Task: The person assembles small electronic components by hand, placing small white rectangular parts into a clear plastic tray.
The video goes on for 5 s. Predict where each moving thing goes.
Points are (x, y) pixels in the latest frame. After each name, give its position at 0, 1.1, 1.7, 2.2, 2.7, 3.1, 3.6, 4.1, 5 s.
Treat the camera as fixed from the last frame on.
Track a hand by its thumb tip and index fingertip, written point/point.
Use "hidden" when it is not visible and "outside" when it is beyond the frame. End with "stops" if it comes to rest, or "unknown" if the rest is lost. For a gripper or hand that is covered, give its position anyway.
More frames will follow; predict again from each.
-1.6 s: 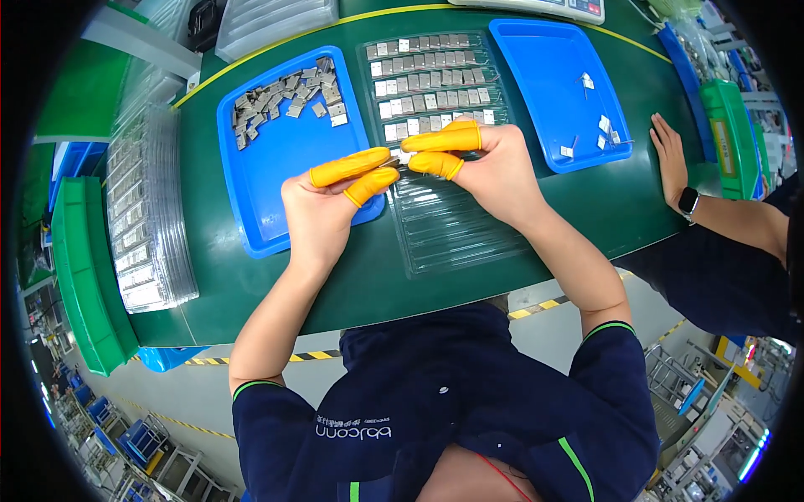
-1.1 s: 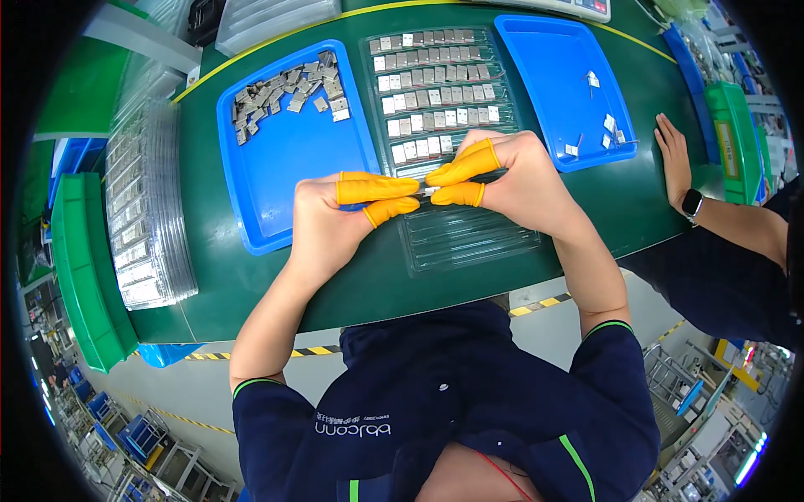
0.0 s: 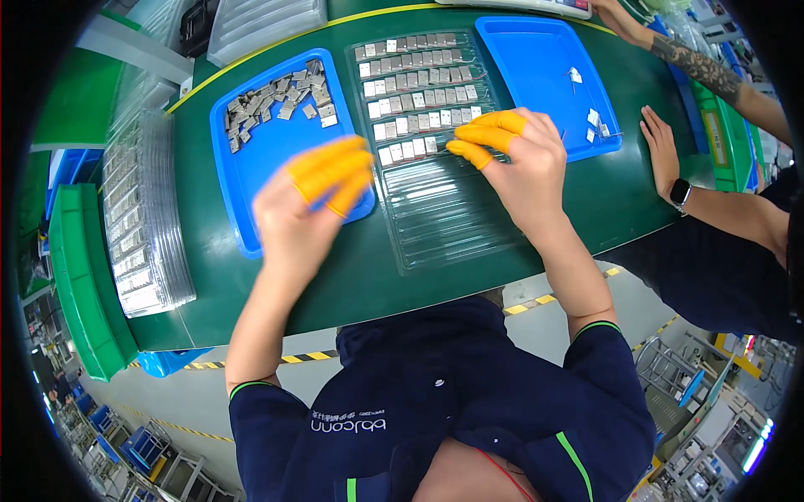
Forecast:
small metal shell: hidden hidden (326, 134) (402, 171) (418, 208) (442, 297) (451, 208) (455, 141) (457, 140)
white insert with wire lead: (555, 147) (555, 147) (547, 113) (425, 152) (423, 198) (450, 298) hidden hidden hidden
left hand: (361, 181)/(363, 158) (298, 132)/(283, 125) (321, 145)/(317, 124) (397, 187)/(388, 161) (408, 224)/(404, 204) (429, 306)/(429, 283) (408, 227)/(391, 184) (253, 159)/(249, 144) (296, 122)/(282, 113)
right hand: (466, 147)/(472, 133) (559, 143)/(558, 126) (556, 120)/(549, 107) (448, 165)/(446, 139) (446, 208)/(444, 187) (449, 306)/(439, 276) (475, 171)/(477, 154) (470, 155)/(466, 146) (571, 128)/(570, 107)

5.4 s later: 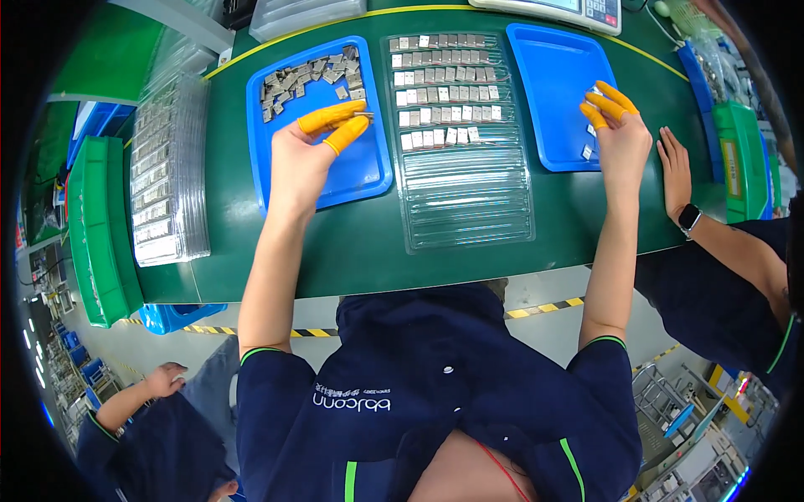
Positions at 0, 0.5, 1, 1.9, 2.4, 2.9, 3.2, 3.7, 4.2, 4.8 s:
small metal shell: (364, 114) (422, 137) (431, 150) (453, 247) (458, 214) (457, 198) (490, 133) hidden hidden (482, 134)
white insert with wire lead: (594, 92) (462, 120) (444, 145) hidden hidden hidden hidden hidden hidden hidden
left hand: (360, 127)/(353, 106) (414, 150)/(409, 128) (420, 164)/(416, 144) (442, 250)/(445, 234) (443, 222)/(443, 200) (444, 210)/(444, 186) (431, 174)/(437, 136) (442, 190)/(449, 152) (445, 186)/(456, 152) (281, 115)/(276, 102)
right hand: (585, 110)/(587, 97) (463, 129)/(447, 109) (459, 151)/(457, 132) (458, 263)/(455, 233) (465, 215)/(456, 207) (466, 214)/(459, 199) (507, 146)/(510, 127) (493, 147)/(495, 135) (491, 152)/(494, 138) (598, 135)/(600, 123)

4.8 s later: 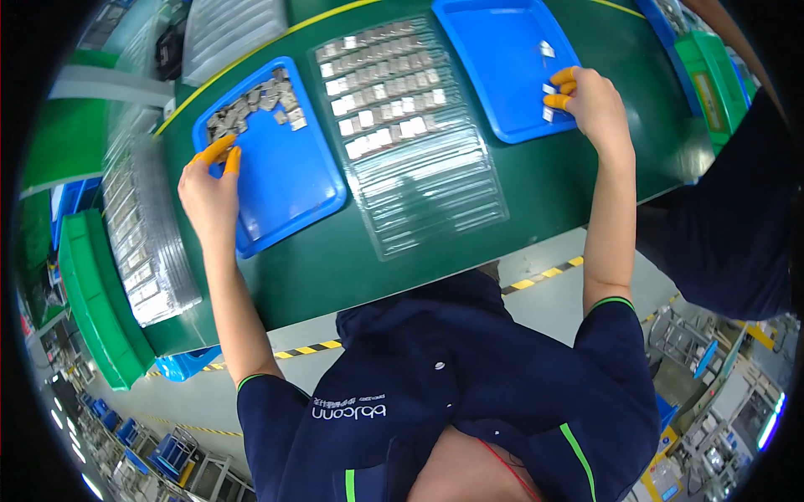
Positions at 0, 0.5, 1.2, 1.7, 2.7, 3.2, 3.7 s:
small metal shell: hidden hidden (274, 144) (322, 130) (385, 145) (399, 156) (432, 233)
white insert with wire lead: (549, 89) (543, 86) (450, 63) (410, 101) (396, 133) (409, 146) hidden
left hand: (235, 150)/(228, 138) (251, 128)/(231, 137) (274, 159)/(265, 141) (306, 128)/(315, 118) (373, 155)/(373, 133) (383, 168)/(385, 149) (416, 233)/(423, 219)
right hand: (561, 95)/(561, 82) (549, 88)/(557, 81) (465, 69)/(465, 52) (427, 103)/(425, 87) (407, 140)/(402, 123) (415, 165)/(406, 139) (440, 241)/(425, 216)

